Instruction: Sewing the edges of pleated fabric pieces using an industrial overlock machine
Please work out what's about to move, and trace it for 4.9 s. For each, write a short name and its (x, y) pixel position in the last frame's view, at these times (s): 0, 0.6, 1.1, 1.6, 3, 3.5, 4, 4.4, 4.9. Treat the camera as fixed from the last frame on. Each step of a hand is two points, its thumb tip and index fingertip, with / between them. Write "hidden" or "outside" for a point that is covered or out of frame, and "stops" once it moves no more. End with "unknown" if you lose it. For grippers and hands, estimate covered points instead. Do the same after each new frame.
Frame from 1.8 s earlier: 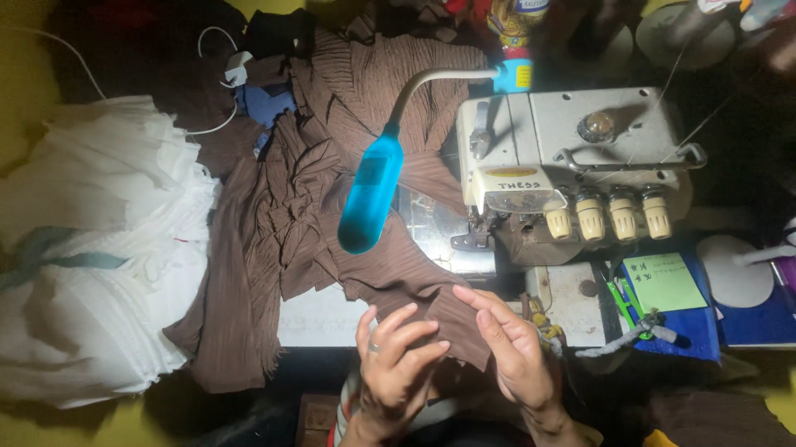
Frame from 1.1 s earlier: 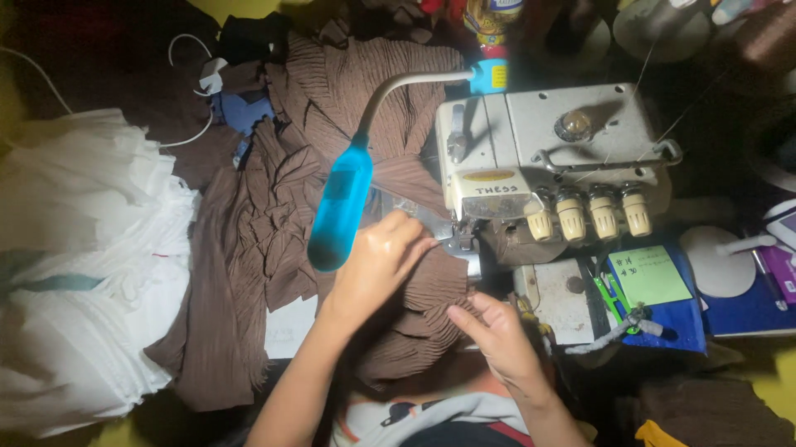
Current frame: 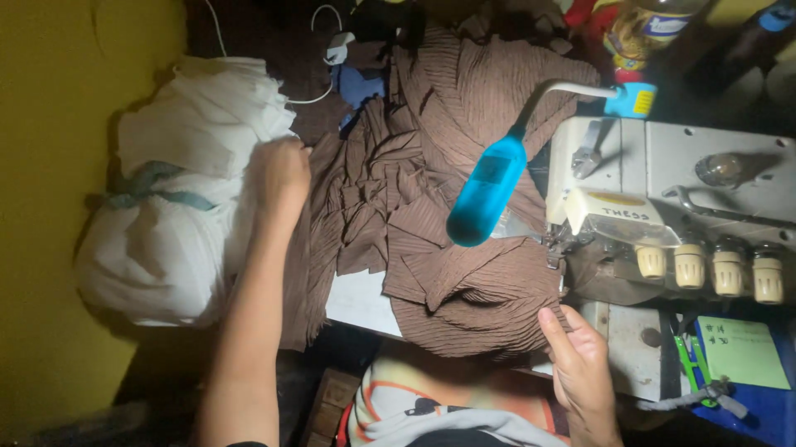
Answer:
brown pleated garment: (473, 288) (479, 291) (489, 319) (496, 319) (464, 285) (464, 262) (471, 261) (488, 256) (410, 211)
small brown fabric cuff: (302, 168) (390, 234) (531, 294) (529, 296) (533, 293) (537, 268) (516, 228) hidden hidden
left hand: (309, 147)/(300, 162) (419, 214)/(427, 210) (547, 259)/(532, 256) (545, 256)/(522, 256) (543, 336)/(561, 323) (536, 313)/(551, 301) (515, 246)/(544, 236) (457, 314)/(462, 248) (438, 276)/(437, 256)
right hand: (544, 314)/(534, 301) (538, 321)/(531, 297) (564, 307)/(539, 305) (538, 324)/(526, 321) (539, 341)/(536, 315) (556, 314)/(538, 330) (560, 279)/(546, 320) (483, 328)/(495, 341) (495, 329)/(489, 318)

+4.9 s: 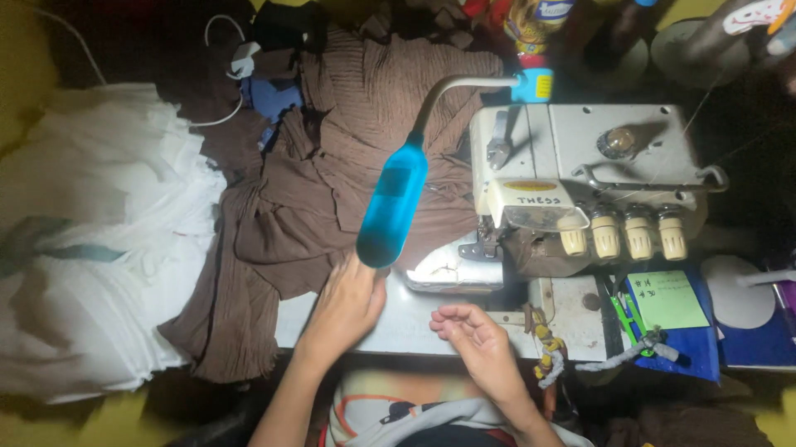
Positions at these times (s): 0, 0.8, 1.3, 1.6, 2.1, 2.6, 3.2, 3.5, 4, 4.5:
brown pleated garment: (342, 223) (349, 231) (408, 283) (382, 267) (435, 314) (401, 273) (424, 251) (428, 250) (432, 248) (413, 277)
left hand: (382, 285)/(378, 265) (322, 229)/(330, 221) (388, 272)/(395, 285) (341, 164)/(369, 146) (442, 328)/(468, 291) (363, 221)/(360, 234) (447, 296)/(468, 271) (477, 280)/(483, 240) (486, 293)/(481, 248) (234, 200)/(218, 188)
right hand: (448, 326)/(441, 316) (444, 338)/(433, 334) (463, 355)/(412, 346) (361, 314)/(368, 316) (460, 367)/(450, 315) (451, 336)/(454, 333) (454, 354)/(452, 332) (486, 304)/(481, 283) (496, 306)/(486, 292) (489, 310)/(485, 295)

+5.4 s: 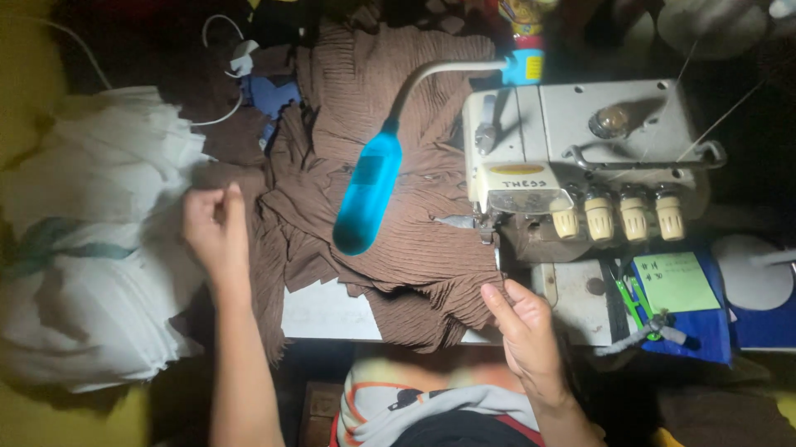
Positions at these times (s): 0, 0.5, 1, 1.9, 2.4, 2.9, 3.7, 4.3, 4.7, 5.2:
brown pleated garment: (417, 255) (409, 239) (404, 236) (409, 230) (407, 233) (406, 233) (408, 243) (415, 232) (400, 223) (386, 240)
small brown fabric cuff: (230, 189) (451, 275) (432, 283) (464, 269) (465, 279) (473, 267) (467, 278) (469, 272) (451, 225) hidden
left hand: (238, 191)/(233, 199) (446, 298)/(448, 280) (400, 267)/(399, 270) (472, 250)/(460, 226) (463, 247)/(448, 252) (465, 229)/(454, 231) (474, 315)/(490, 303) (460, 307)/(473, 290) (448, 253)/(472, 241) (394, 295)/(382, 264)
right hand: (485, 290)/(474, 276) (482, 297)/(477, 283) (480, 294)/(481, 294) (502, 282)/(478, 279) (475, 305)/(470, 302) (491, 282)/(484, 277) (487, 316)/(480, 292) (494, 294)/(475, 298) (495, 250)/(484, 292) (488, 297)/(483, 328)

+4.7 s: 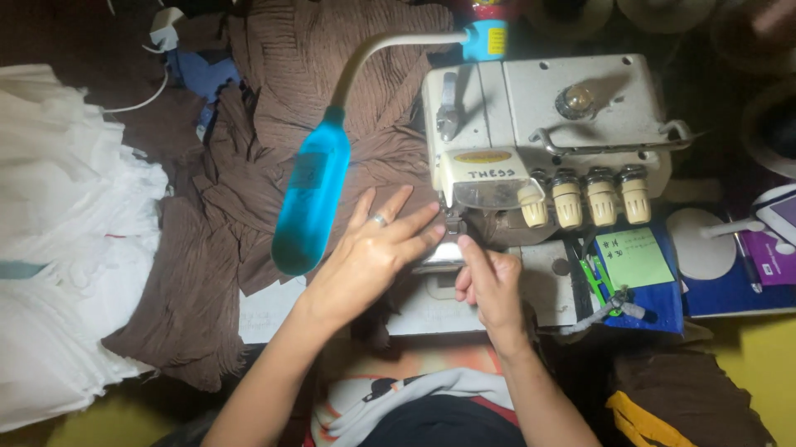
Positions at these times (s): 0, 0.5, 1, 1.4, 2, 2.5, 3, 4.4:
brown pleated garment: (361, 217) (346, 235) (339, 151) (342, 101) (356, 118) (370, 135) stops
brown pleated garment: hidden hidden hidden outside outside outside outside (397, 270)
left hand: (415, 248)/(441, 234) (361, 293)/(345, 260) (259, 29)/outside (412, 53)/(408, 7) (325, 223)/(314, 232) (349, 327)/(364, 327) outside/(527, 400) (413, 318)/(416, 312)
right hand: (465, 240)/(454, 284) (459, 289)/(455, 321) (502, 382)/(498, 390) outside outside outside (508, 440)/(505, 440) (470, 286)/(457, 267)

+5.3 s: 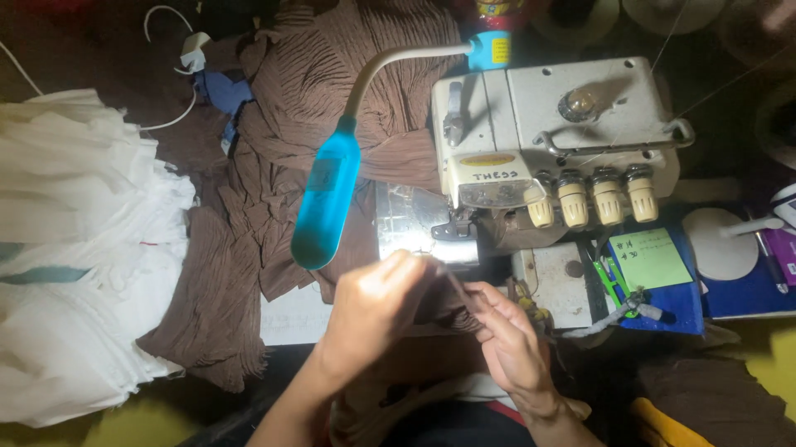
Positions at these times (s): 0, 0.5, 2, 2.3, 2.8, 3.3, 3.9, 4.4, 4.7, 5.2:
brown pleated garment: (429, 304) (427, 271) (372, 273) (395, 279) (409, 260) (402, 287) (399, 291) (399, 287) (385, 254) (391, 256)
small brown fabric cuff: hidden hidden (426, 252) (440, 252) (465, 291) (450, 272) (438, 272) (443, 262) (444, 264) (449, 270)
left hand: (430, 271)/(427, 274) (429, 205)/(411, 217) (399, 280)/(396, 281) (423, 242)/(420, 225) (453, 297)/(436, 294) (445, 232)/(429, 237) (439, 232)/(430, 233) (438, 221)/(424, 220) (430, 281)/(458, 260) (449, 304)/(468, 289)
right hand: (478, 295)/(460, 296) (468, 282)/(455, 267) (458, 285)/(445, 269) (458, 286)/(450, 264) (459, 287)/(453, 277) (486, 278)/(462, 268) (454, 296)/(450, 291) (462, 279)/(460, 278) (471, 283)/(465, 284) (464, 313)/(462, 287)

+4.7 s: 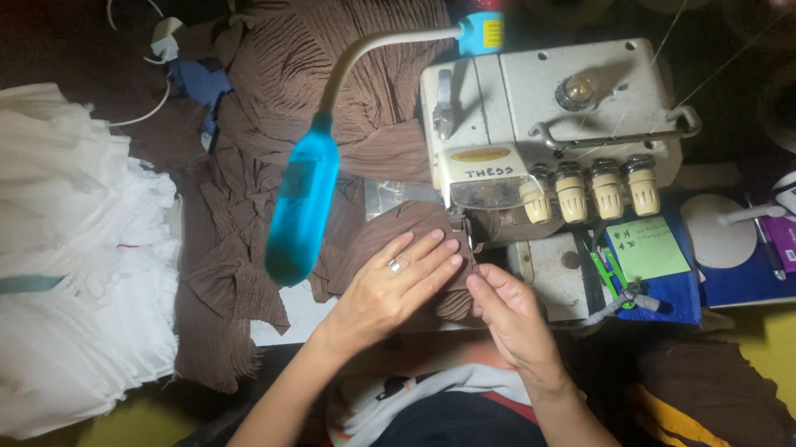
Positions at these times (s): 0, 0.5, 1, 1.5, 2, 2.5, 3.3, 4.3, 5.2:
brown pleated garment: (379, 255) (385, 256) (382, 250) (379, 226) (374, 225) (384, 239) (383, 238) (364, 277) (395, 240)
small brown fabric cuff: (442, 263) (447, 269) (444, 267) (421, 223) hidden hidden hidden hidden hidden
left hand: (427, 283)/(456, 260) (447, 307)/(468, 291) (464, 330)/(465, 290) (416, 253)/(438, 238) (418, 230)/(422, 179) (443, 235)/(428, 189) (397, 277)/(361, 216) (403, 344)/(386, 312) (439, 298)/(445, 261)
right hand: (470, 280)/(463, 282) (463, 311)/(460, 285) (471, 287)/(471, 301) (459, 244)/(459, 285) (743, 259)/(765, 258) outside (462, 329)/(463, 308) (387, 321)/(371, 299) (439, 294)/(427, 279)

